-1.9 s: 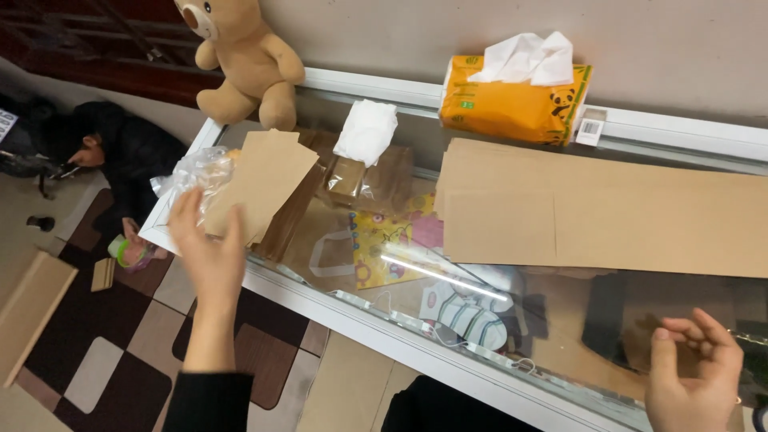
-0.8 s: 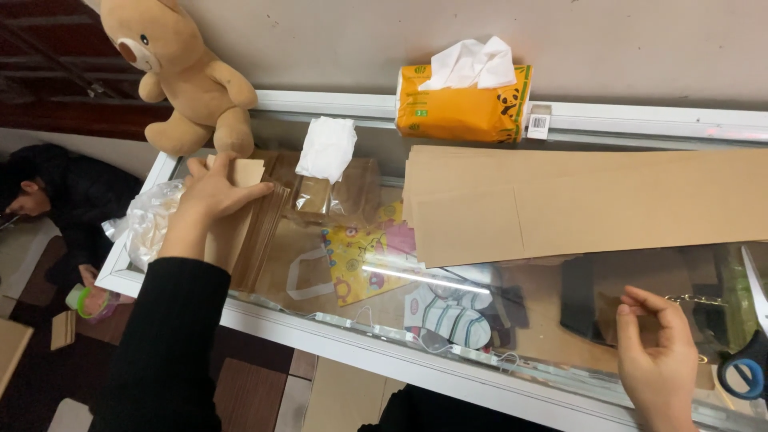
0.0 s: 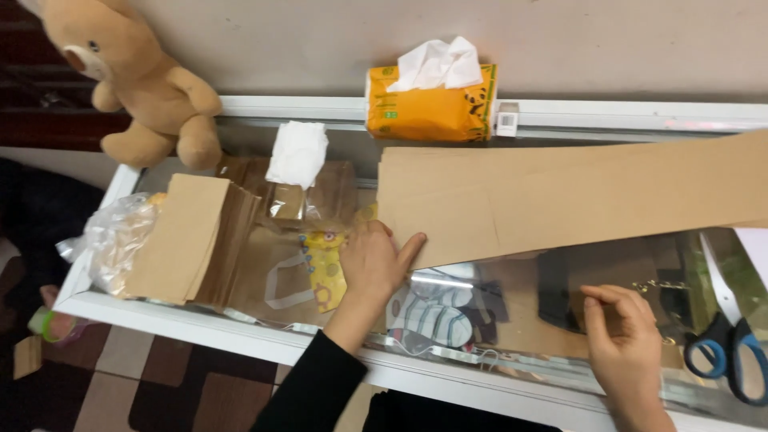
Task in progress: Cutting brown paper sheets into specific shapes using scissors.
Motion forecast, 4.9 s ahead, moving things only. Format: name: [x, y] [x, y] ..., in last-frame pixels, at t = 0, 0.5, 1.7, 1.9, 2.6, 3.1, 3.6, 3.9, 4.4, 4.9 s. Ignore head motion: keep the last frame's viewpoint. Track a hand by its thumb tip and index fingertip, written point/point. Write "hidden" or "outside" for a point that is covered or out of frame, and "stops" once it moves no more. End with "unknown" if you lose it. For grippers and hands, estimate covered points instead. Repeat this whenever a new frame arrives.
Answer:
short brown paper strip: [510, 218] [524, 215] [573, 214] [589, 184] [553, 339] [504, 293] [492, 274] [487, 274] [483, 284] [486, 276]
left hand: [421, 235]/[386, 236] [490, 242]/[455, 213] [458, 203]/[451, 173] [452, 208]/[439, 170] [502, 382]/[508, 369] [489, 246]/[487, 247] [477, 225]/[468, 222] [476, 225]/[466, 221] [476, 227]/[468, 221] [483, 238]/[473, 202]
right hand: [592, 301]/[584, 292] [583, 302]/[573, 293] [581, 305]/[569, 295] [583, 305]/[570, 295] [552, 360]/[578, 299] [545, 360]/[543, 341] [535, 303]/[548, 273] [509, 278]/[546, 260] [503, 257]/[522, 211] [501, 257]/[520, 209]

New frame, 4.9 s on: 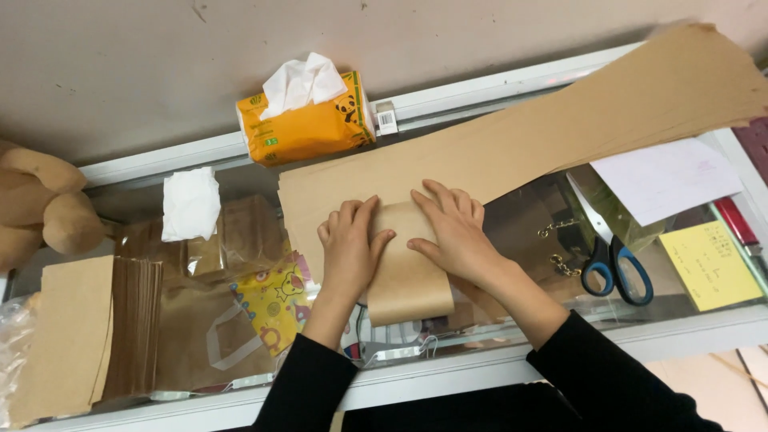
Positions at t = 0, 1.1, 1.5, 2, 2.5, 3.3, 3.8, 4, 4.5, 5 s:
short brown paper strip: [406, 266] [408, 283] [401, 300] [402, 315] [409, 268] [406, 282] [396, 284] [387, 288] [383, 291] [374, 296]
left hand: [392, 232]/[374, 201] [384, 251]/[387, 250] [381, 263]/[383, 258] [351, 317]/[342, 326] [322, 251]/[311, 247] [369, 274]/[341, 256] [389, 289]/[365, 255] [363, 291]/[323, 262] [359, 296]/[319, 266] [334, 346]/[319, 285]
right hand: [410, 245]/[415, 195] [423, 237]/[416, 228] [416, 249]/[411, 236] [440, 240]/[442, 245] [466, 225]/[474, 233] [434, 253]/[446, 254] [429, 259]/[440, 259] [433, 260]/[442, 263] [430, 262]/[438, 266] [425, 262]/[433, 261]

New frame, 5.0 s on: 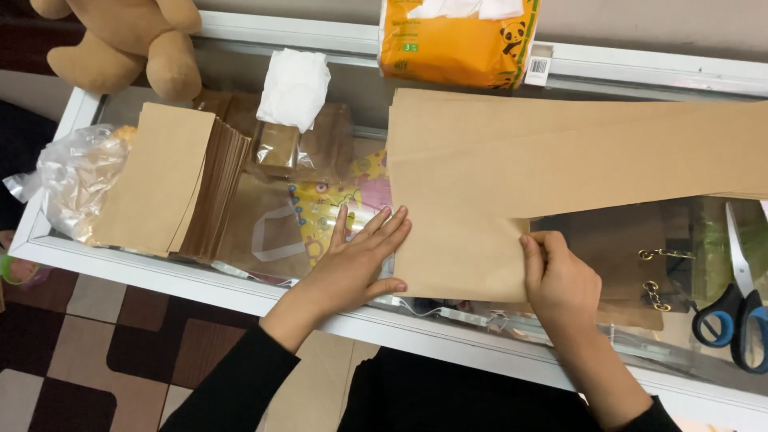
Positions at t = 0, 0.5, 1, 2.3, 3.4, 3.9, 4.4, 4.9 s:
short brown paper strip: [462, 256] [458, 249] [468, 254] [457, 253] [464, 263] [468, 214] [519, 248] [484, 219]
left hand: [410, 289]/[411, 224] [403, 305]/[404, 218] [400, 304]/[385, 205] [401, 305]/[395, 211] [406, 300]/[420, 226] [500, 345]/[506, 331] [405, 231]/[459, 212] [480, 229]/[476, 224]
right hand: [527, 242]/[532, 244] [418, 272]/[430, 276] [395, 236]/[411, 243] [409, 294]/[429, 302] [515, 274]/[534, 275] [544, 259]/[541, 243] [610, 313]/[633, 312] [709, 277]/[716, 265]

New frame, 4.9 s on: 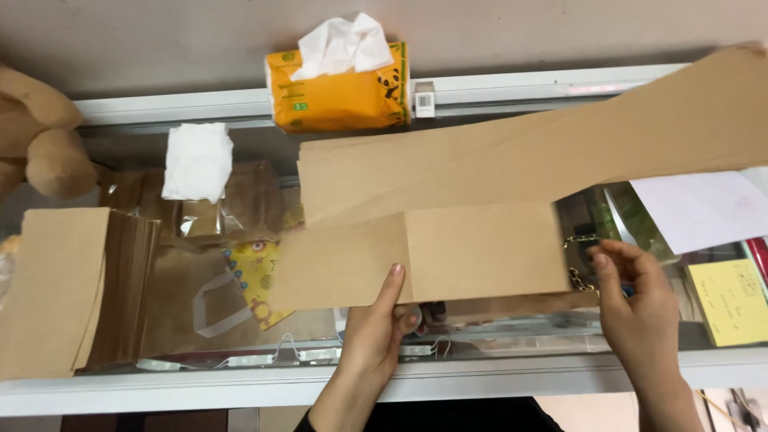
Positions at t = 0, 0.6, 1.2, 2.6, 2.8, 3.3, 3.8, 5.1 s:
blue and black scissors: [635, 270] [632, 274] [482, 363] [423, 309] [418, 304] [410, 302] [410, 299] [409, 288]
short brown paper strip: [402, 256] [399, 252] [374, 226] [350, 244] [338, 244] [330, 240] [327, 237] [320, 255]
left hand: [399, 267]/[398, 261] [409, 272]/[415, 275] [387, 251]/[400, 246] [384, 259]/[409, 286] [379, 257]/[405, 280] [370, 253]/[397, 255] [368, 249]/[392, 242] [380, 267]/[386, 322]
right hand: [603, 263]/[606, 251] [612, 302]/[638, 277] outside/[488, 362] [439, 350]/[416, 316] [437, 347]/[414, 312] [426, 346]/[409, 309] [425, 343]/[412, 302] [428, 324]/[414, 312]

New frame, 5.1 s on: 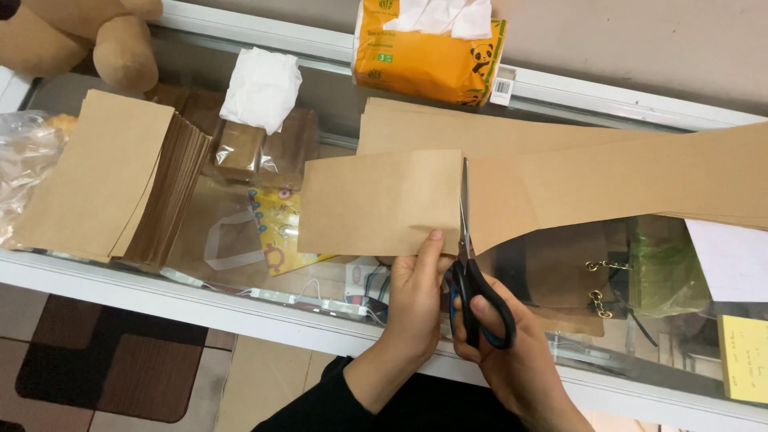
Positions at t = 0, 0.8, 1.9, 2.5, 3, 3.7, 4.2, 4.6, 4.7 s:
blue and black scissors: [467, 258] [466, 253] [465, 257] [639, 274] [663, 293] stops
short brown paper strip: [384, 204] [387, 204] [370, 209] [438, 209] [406, 194] [403, 198] [405, 280] [437, 275] [456, 278]
small brown paper piece: [502, 204] [502, 204] [502, 204] [522, 190] [483, 198] [496, 206] [482, 287] [521, 279] [530, 279]
left hand: [439, 232]/[436, 285] [438, 232]/[441, 275] [420, 236]/[440, 233] [434, 257]/[450, 247] [436, 178]/[437, 146] [461, 183]/[458, 175] [387, 276]/[393, 246] [433, 264]/[434, 249] [437, 267]/[450, 261]
right hand: [474, 298]/[457, 285] [473, 294]/[455, 280] [470, 303]/[458, 264] [626, 314]/[653, 279] [643, 326]/[652, 304] [594, 313]/[629, 280] [574, 310]/[583, 286] [574, 305]/[586, 281] [561, 306]/[574, 281]

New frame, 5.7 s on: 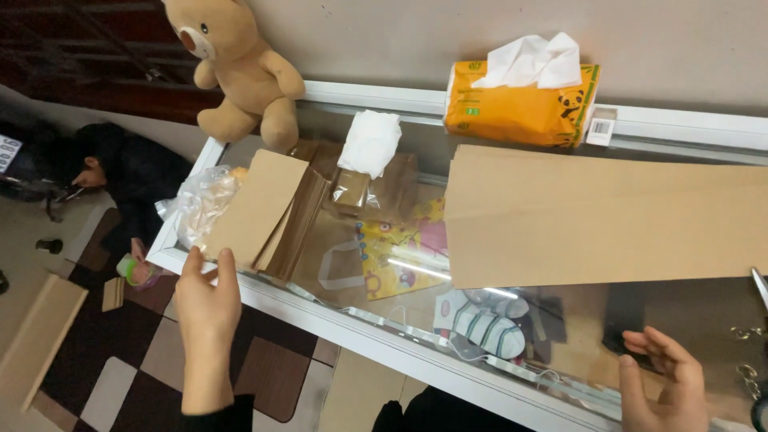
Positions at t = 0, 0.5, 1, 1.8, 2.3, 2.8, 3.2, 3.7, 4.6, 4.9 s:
blue and black scissors: [761, 288] [761, 288] [761, 288] outside outside stops
long brown paper strip: [684, 222] [716, 223] [700, 230] [706, 239] [682, 234] [717, 262] [730, 260] [693, 250] [667, 252] [666, 254]
right hand: [626, 357]/[647, 331] [540, 303]/[554, 266] [545, 291]/[546, 266] outside [632, 322]/[673, 280] [488, 354]/[477, 324] [720, 294]/[750, 268] [645, 337]/[644, 303] [636, 339]/[669, 310] [637, 340]/[668, 310]

